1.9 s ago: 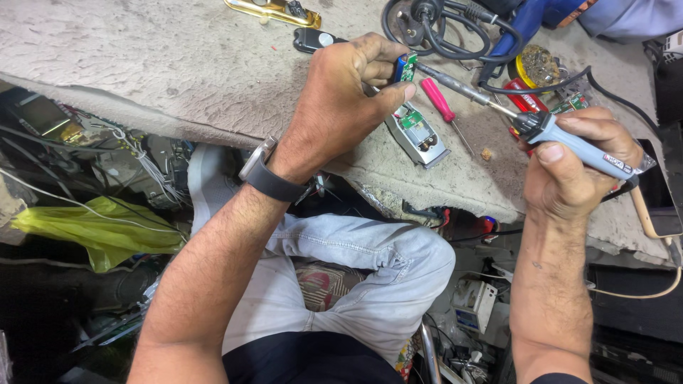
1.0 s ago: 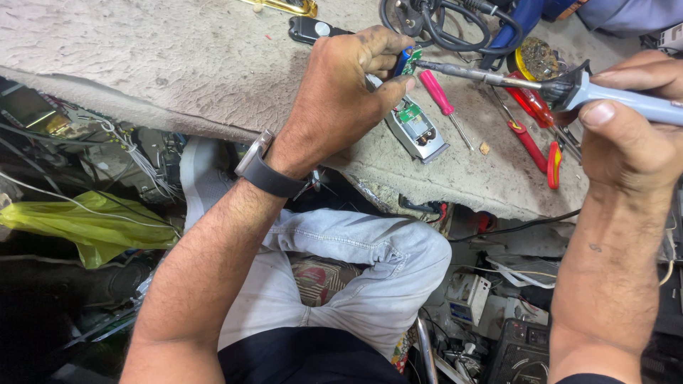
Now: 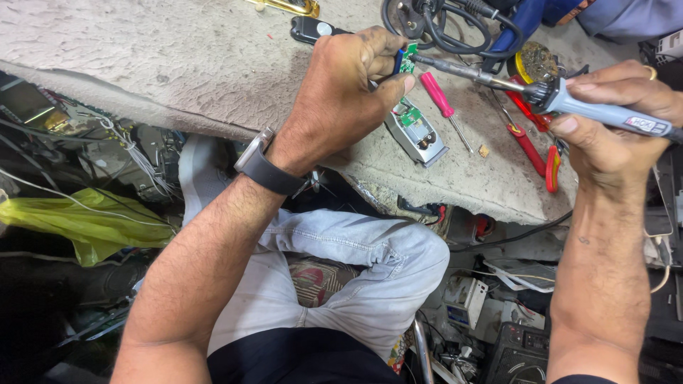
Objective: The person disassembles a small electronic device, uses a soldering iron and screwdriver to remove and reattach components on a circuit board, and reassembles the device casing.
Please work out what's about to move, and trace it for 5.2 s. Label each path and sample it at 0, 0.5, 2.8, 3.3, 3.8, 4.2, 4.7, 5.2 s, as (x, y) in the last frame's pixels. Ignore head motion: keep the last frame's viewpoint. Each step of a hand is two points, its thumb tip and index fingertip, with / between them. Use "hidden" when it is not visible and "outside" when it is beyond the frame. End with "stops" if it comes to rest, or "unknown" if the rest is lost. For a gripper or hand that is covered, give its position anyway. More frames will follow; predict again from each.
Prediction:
grey-blue soldering iron: (555, 97) (631, 85) hidden hidden (595, 374) (627, 340) (599, 265) (599, 265)
silver hair trimmer body: (412, 128) (412, 128) (416, 116) (415, 116) (404, 109) (398, 119) (407, 120) (407, 119)
green circuit board with blue battery: (407, 60) (404, 59) (393, 87) (389, 82) (390, 83) (368, 76) (339, 68) (330, 79)
left hand: (412, 80)/(407, 32) (403, 83)/(395, 39) (401, 147)/(413, 130) (398, 144)/(412, 129) (386, 139)/(394, 120) (373, 140)/(413, 90) (386, 139)/(425, 77) (386, 130)/(403, 96)
right hand: (554, 120)/(579, 95) (622, 113)/(636, 96) unknown

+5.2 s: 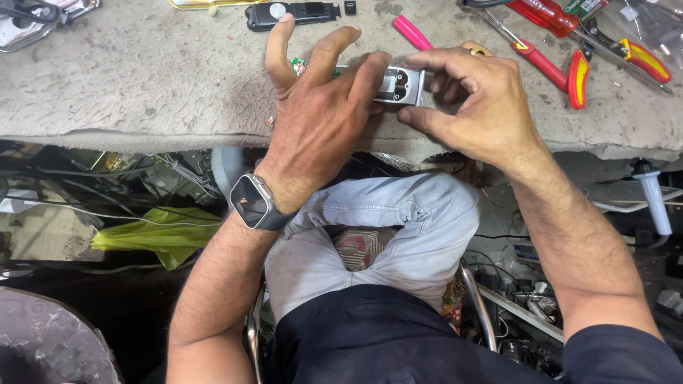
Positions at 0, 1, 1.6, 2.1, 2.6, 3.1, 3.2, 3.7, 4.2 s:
silver hair trimmer body: (382, 84) (361, 85) (364, 84) (367, 83) (364, 84) (351, 89) (350, 87) (350, 84) (359, 83)
green circuit board with blue battery: (300, 67) (336, 89) (325, 85) (326, 69) (322, 80) (327, 88) (326, 88) (329, 91) (320, 79)
left hand: (368, 99)/(372, 62) (346, 121)/(335, 36) (330, 105)/(321, 34) (335, 82)/outside (327, 97)/(280, 18) (327, 98)/(297, 34) (325, 97)/(301, 40) (330, 101)/(311, 65) (326, 89)/(260, 18)
right hand: (405, 121)/(414, 58) (418, 103)/(421, 51) (385, 110)/(387, 58) (389, 113)/(390, 63) (383, 113)/(384, 59) (370, 86)/(375, 76) (370, 88)/(377, 77) (366, 80)/(370, 64) (381, 77)/(382, 50)

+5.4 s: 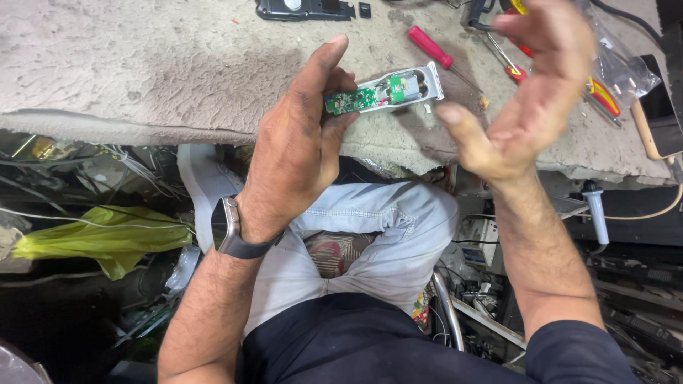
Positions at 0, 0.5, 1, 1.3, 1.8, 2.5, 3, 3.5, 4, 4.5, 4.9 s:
silver hair trimmer body: (386, 92) (382, 98) (382, 95) (397, 96) (411, 75) (408, 111) (391, 121) (420, 110) (426, 144) (433, 150) (432, 148)
green circuit board with blue battery: (350, 101) (353, 99) (347, 94) (344, 93) (338, 91) (330, 88) (369, 148) (425, 143) (449, 186) (453, 183) (456, 188)
left hand: (352, 115)/(331, 49) (351, 116)/(334, 43) (350, 120)/(365, 34) (390, 135)/(406, 57) (404, 99)/(409, 48) (377, 131)/(408, 78) (372, 153)/(354, 97) (426, 204)/(400, 147) (402, 217)/(391, 181) (418, 171)/(437, 144) (415, 170)/(434, 147)
right hand: (431, 122)/(512, 28) (395, 174)/(418, 60) (424, 129)/(441, 63) (420, 129)/(430, 76) (445, 81)/(437, 57) (410, 136)/(417, 96) (426, 177)/(414, 153) (459, 149)/(408, 146) (467, 177)/(432, 186) (468, 180)/(436, 188) (448, 204)/(427, 186)

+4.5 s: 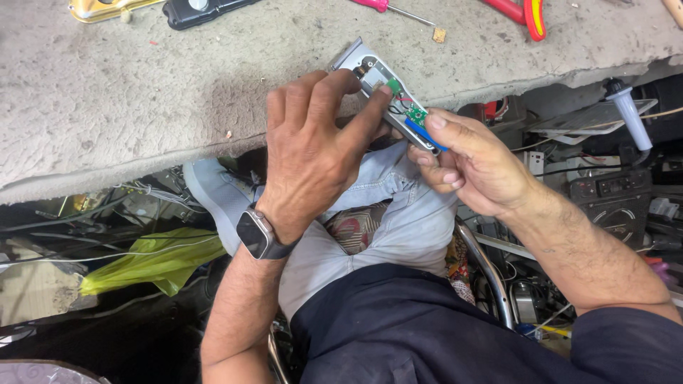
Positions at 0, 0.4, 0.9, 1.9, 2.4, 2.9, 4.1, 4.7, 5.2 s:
silver hair trimmer body: (388, 97) (388, 96) (390, 98) (391, 84) (393, 88) (396, 85) (390, 81) stops
green circuit board with blue battery: (425, 126) (429, 130) (429, 132) (427, 123) (426, 130) (430, 129) (437, 114) stops
small pink screwdriver: (382, 5) (382, 5) (382, 5) (382, 5) (382, 5) outside (422, 9) outside (420, 5)
left hand: (377, 125)/(383, 90) (375, 124)/(386, 94) (373, 128)/(386, 88) (380, 125)/(392, 72) (385, 117)/(395, 80) (388, 119)/(394, 79) (386, 115)/(392, 72) (379, 111)/(386, 76) (379, 112)/(384, 75)
right hand: (438, 118)/(411, 135) (420, 150)/(402, 137) (409, 159)/(400, 141) (409, 143)/(417, 160) (486, 15)/(477, 0) outside (395, 35)/(431, 9) (400, 29)/outside (399, 28)/(433, 2)

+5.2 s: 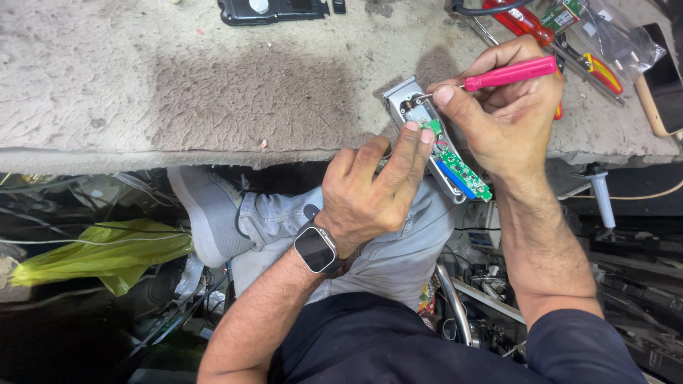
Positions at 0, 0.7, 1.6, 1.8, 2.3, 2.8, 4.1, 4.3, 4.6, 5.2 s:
small pink screwdriver: (483, 81) (485, 87) (497, 90) (496, 93) (505, 89) stops
right hand: (444, 89)/(480, 74) (443, 91)/(482, 80) (458, 96)/(492, 82) (458, 99)/(488, 88) (469, 94)/(499, 86) stops

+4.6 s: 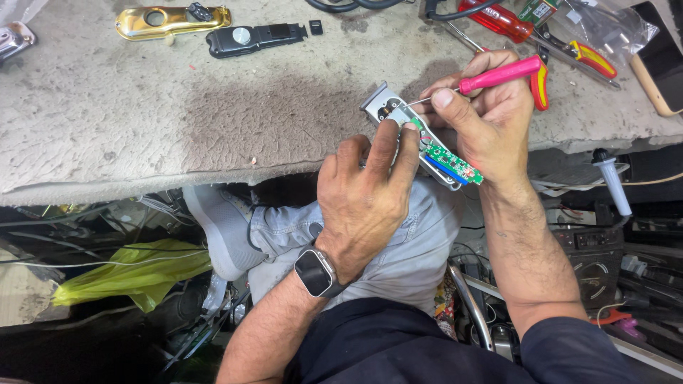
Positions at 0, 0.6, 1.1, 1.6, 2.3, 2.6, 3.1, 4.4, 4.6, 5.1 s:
green circuit board with blue battery: (454, 164) (443, 176) (445, 175) (448, 173) stops
right hand: (442, 93)/(472, 75) (445, 93)/(474, 78) (446, 91)/(475, 81) (446, 93)/(475, 85) (449, 95)/(467, 78) (448, 93)/(471, 87) (448, 93)/(472, 84) (453, 96)/(469, 95) (453, 97)/(468, 91) (453, 96)/(470, 89)

